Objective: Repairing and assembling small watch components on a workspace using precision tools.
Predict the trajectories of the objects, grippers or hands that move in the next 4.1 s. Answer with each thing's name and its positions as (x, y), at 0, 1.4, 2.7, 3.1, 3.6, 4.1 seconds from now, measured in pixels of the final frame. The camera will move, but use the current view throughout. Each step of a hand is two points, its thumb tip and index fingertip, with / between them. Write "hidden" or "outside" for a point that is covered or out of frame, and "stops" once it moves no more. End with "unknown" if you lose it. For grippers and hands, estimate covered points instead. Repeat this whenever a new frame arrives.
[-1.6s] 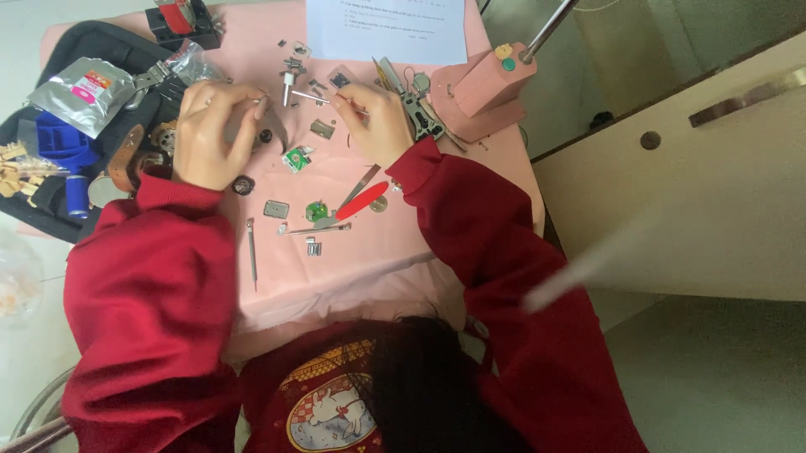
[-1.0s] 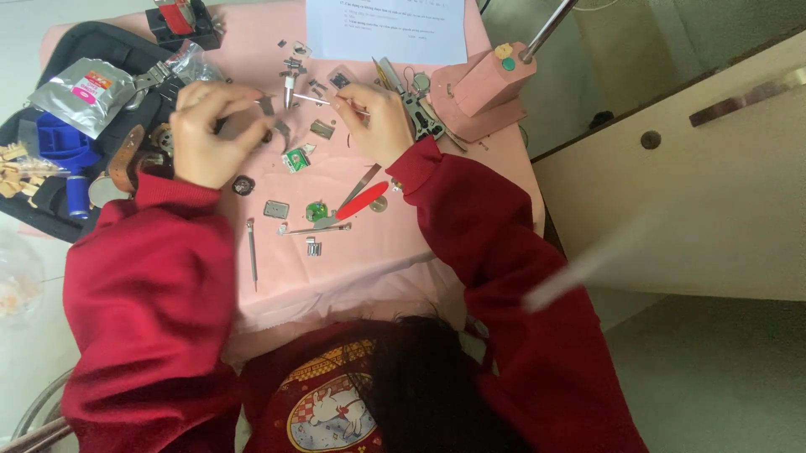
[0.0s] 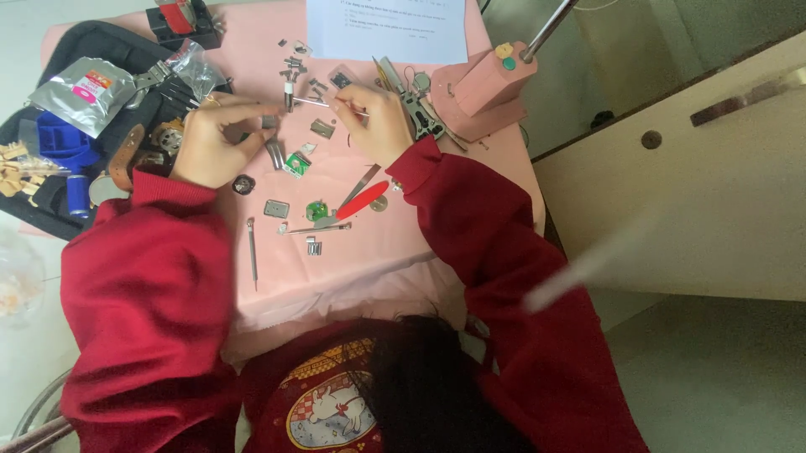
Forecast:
metal link watch band: (272, 138) (268, 124) (265, 124) (263, 124) (251, 118) (247, 118)
left hand: (267, 130)/(279, 109) (277, 118)/(269, 101) (290, 134)/(276, 113) (283, 129)/(274, 112) (273, 111)/(268, 112) (269, 106)/(266, 108)

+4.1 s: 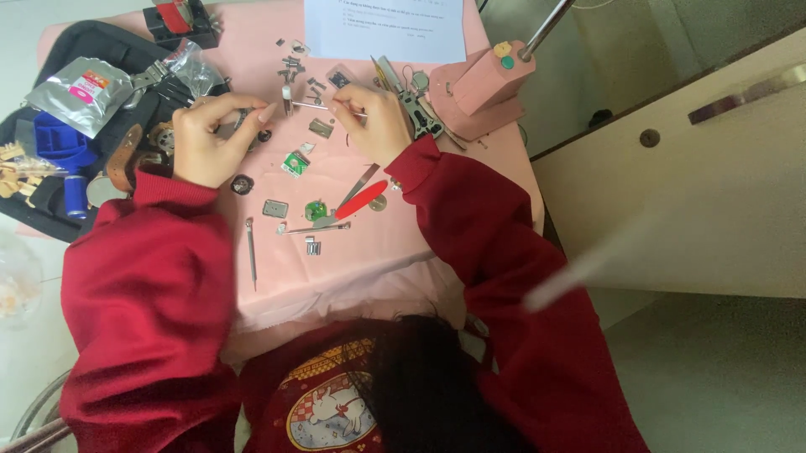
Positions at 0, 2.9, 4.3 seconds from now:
small watchmaker's hammer with white tip: (307, 104) (311, 165) (345, 205)
metal link watch band: (246, 118) (291, 136) (291, 136)
left hand: (267, 106)/(264, 108) (165, 415)/(194, 405) (318, 251)/(312, 218)
right hand: (333, 102)/(331, 105) (317, 130)/(309, 131) (372, 205)/(376, 200)

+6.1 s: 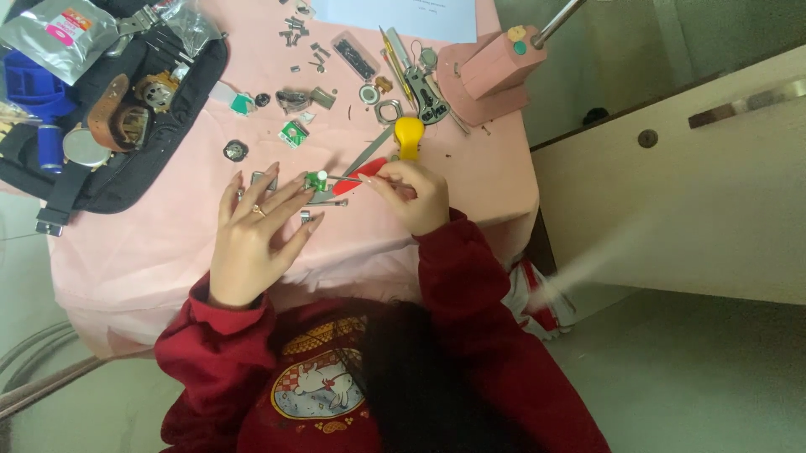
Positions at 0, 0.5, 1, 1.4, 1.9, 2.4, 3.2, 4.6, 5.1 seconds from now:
small watchmaker's hammer with white tip: (341, 179) (349, 176) (345, 176) (353, 164) stops
right hand: (368, 179)/(377, 174) (373, 174)/(381, 171) (371, 174)/(380, 173) (383, 164)/(386, 170) stops

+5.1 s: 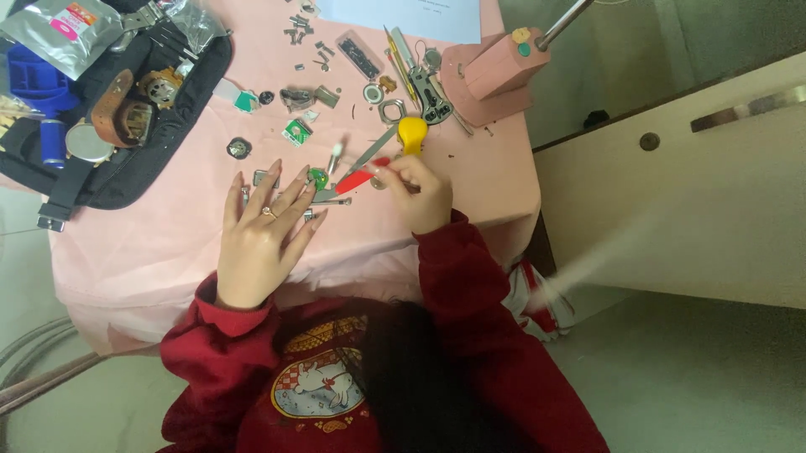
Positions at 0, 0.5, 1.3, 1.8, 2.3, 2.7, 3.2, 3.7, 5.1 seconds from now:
small watchmaker's hammer with white tip: (353, 166) (348, 166) (347, 166) (348, 166) (347, 167) (350, 163) (339, 177) stops
right hand: (380, 166)/(388, 174) (374, 169)/(382, 177) (372, 170)/(380, 176) (373, 170)/(381, 179) (373, 172)/(382, 179) (374, 171)/(381, 174) (369, 182)/(376, 180) stops

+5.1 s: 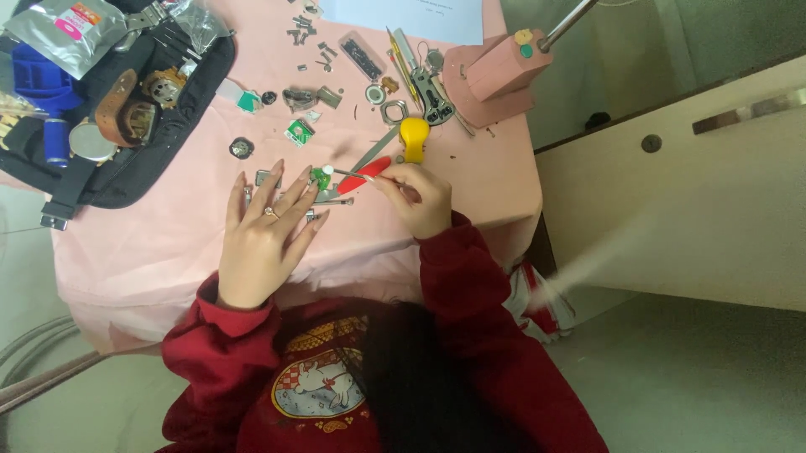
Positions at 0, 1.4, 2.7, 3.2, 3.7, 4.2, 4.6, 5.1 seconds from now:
right hand: (372, 179)/(380, 176) (366, 185)/(366, 181) stops

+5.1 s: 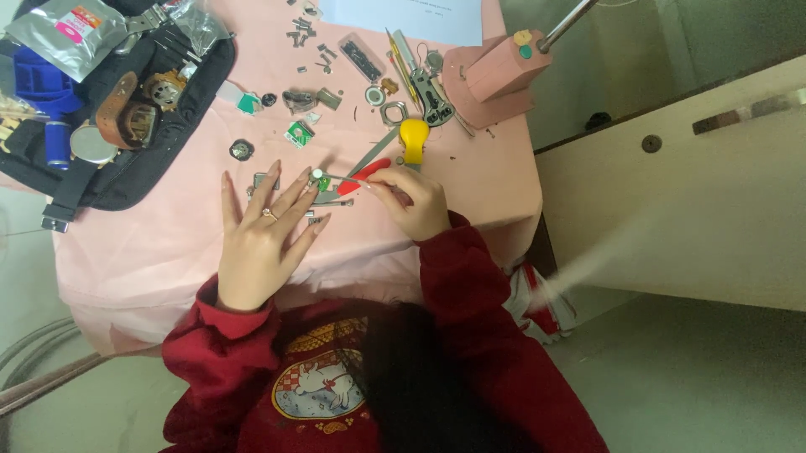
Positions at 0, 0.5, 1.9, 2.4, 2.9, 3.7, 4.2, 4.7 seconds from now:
right hand: (369, 185)/(367, 179) (371, 181)/(373, 177) (377, 178)/(385, 186) (371, 180)/(378, 176) (369, 183)/(378, 182) (365, 186)/(371, 182) stops

